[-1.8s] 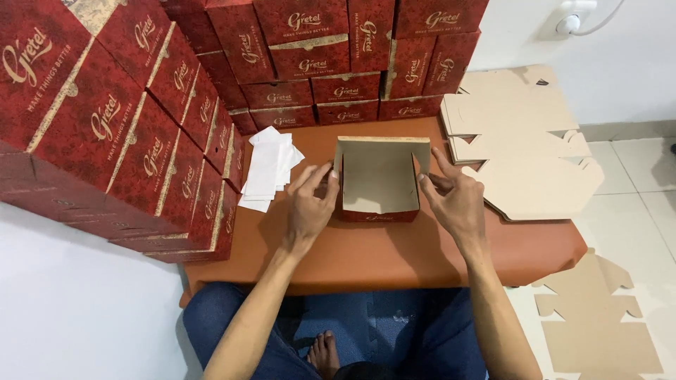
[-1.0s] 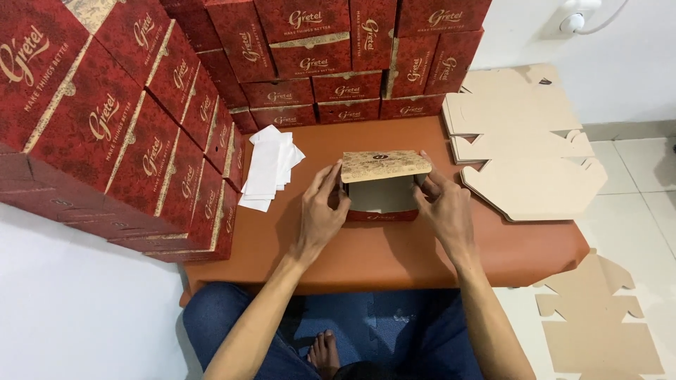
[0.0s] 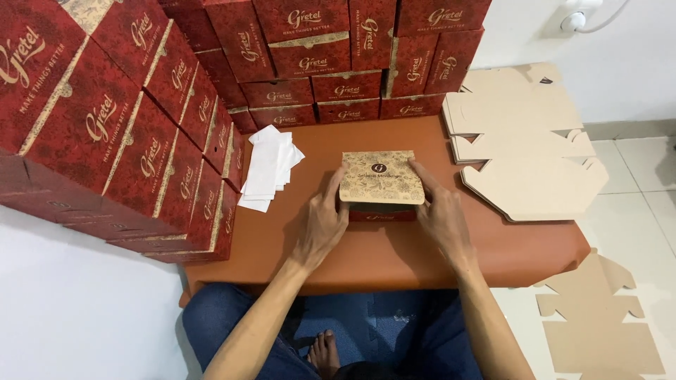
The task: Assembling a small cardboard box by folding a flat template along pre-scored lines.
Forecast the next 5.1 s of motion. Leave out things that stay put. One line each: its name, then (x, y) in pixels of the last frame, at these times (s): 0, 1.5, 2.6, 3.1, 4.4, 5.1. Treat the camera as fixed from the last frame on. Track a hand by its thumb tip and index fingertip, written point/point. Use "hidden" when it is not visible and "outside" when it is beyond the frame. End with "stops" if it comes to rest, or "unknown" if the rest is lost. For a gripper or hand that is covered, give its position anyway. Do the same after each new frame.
small red cardboard box with gold patterned lid: (381, 185) (380, 185) (374, 179) (378, 169) (389, 163) (386, 164)
left hand: (345, 203)/(346, 160) (361, 213)/(353, 172) (338, 193)/(337, 164) (378, 218)/(379, 212) (376, 196)/(360, 186) (385, 197)/(372, 202)
right hand: (418, 202)/(408, 155) (404, 210)/(399, 177) (413, 221)/(400, 189) (395, 194)/(399, 180) (401, 189)/(401, 182) (401, 190)/(401, 182)

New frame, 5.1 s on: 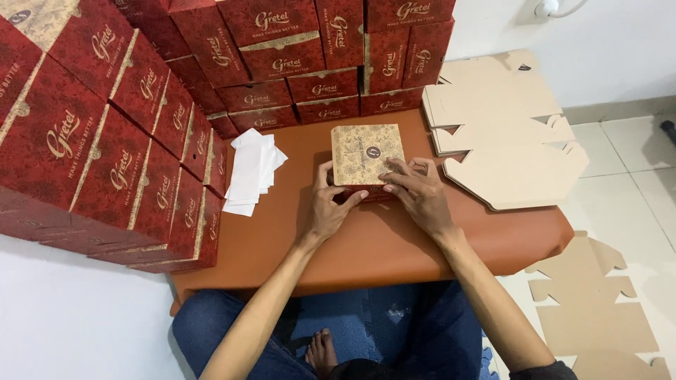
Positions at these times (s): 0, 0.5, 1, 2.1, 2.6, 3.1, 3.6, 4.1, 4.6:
left hand: (368, 194)/(356, 200) (369, 195)/(358, 187) (371, 196)/(358, 192) (371, 197)/(361, 186) (366, 195)/(355, 191) (366, 196)/(354, 190) (358, 209)/(347, 179) (364, 214)/(376, 200) (322, 180)/(333, 156)
right hand: (383, 186)/(383, 179) (383, 187)/(383, 180) (383, 187)/(383, 180) (382, 188)/(381, 180) (384, 187)/(381, 179) (382, 188)/(380, 179) (391, 181)/(388, 174) (377, 201)/(393, 156) (399, 183)/(405, 182)

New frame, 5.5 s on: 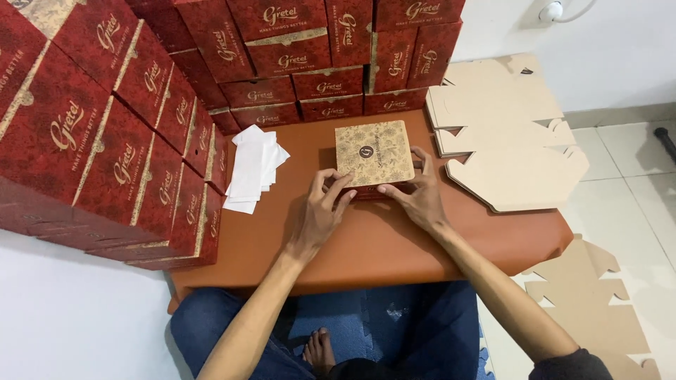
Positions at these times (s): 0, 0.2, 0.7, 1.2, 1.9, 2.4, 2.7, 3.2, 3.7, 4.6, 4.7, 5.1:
small red cardboard box with gold patterned lid: (374, 159) (375, 160) (373, 159) (371, 158) (367, 165) (367, 166) (366, 167) (358, 169) (343, 164) (351, 159) stops
left hand: (355, 191)/(355, 177) (357, 192)/(356, 177) (355, 193)/(354, 179) (353, 191)/(353, 179) (338, 190)/(342, 178) (337, 190)/(340, 178) (339, 192)/(340, 179) (367, 208)/(333, 170) (323, 188)/(340, 171) (359, 199)/(362, 192) stops
right hand: (378, 186)/(391, 174) (375, 189)/(389, 176) (380, 185)/(389, 176) (381, 184)/(396, 174) (393, 181)/(402, 192) (391, 184)/(396, 187) (393, 183)/(394, 189) (376, 206)/(370, 199) (386, 185)/(382, 172) (370, 183)/(371, 169) (370, 182)/(371, 169) (367, 178)/(370, 167)

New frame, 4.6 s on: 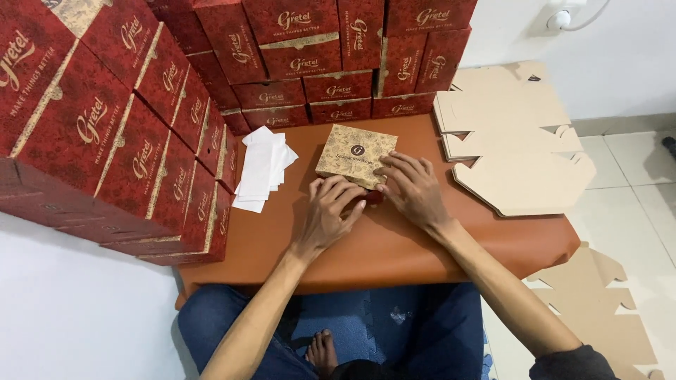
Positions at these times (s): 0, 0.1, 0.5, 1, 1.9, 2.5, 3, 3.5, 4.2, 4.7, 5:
left hand: (365, 200)/(367, 193) (366, 202)/(369, 192) (365, 203)/(371, 194) (364, 202)/(370, 193) (361, 197)/(367, 182) (342, 192)/(342, 165) (333, 185)/(342, 171) (334, 185)/(343, 177) (336, 183)/(342, 174) (333, 184)/(330, 152) (327, 175)/(327, 150)
right hand: (375, 184)/(377, 171) (375, 183)/(376, 170) (372, 179)/(375, 169) (373, 181)/(368, 171) (375, 192)/(371, 174) (379, 183)/(371, 171) (381, 180)/(371, 172) (388, 177)/(368, 176) (380, 182)/(370, 171) (385, 177)/(379, 147) (393, 167)/(384, 143)

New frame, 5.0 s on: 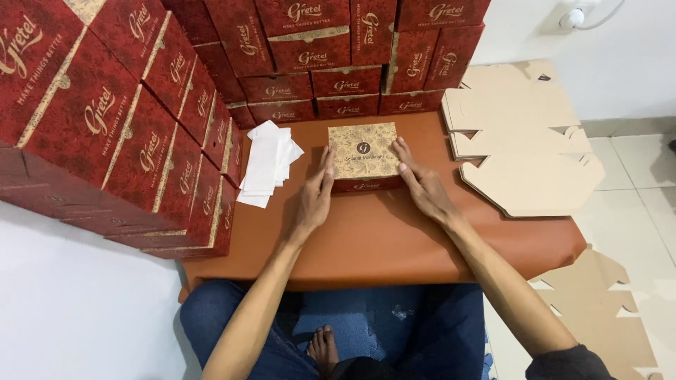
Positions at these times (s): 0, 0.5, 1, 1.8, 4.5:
left hand: (333, 170)/(334, 145) (335, 171)/(334, 141) (343, 169)/(336, 146) (359, 181)/(339, 144) (198, 45)/outside
right hand: (400, 163)/(391, 139) (405, 160)/(389, 145) (396, 166)/(390, 148) (386, 178)/(384, 156) outside

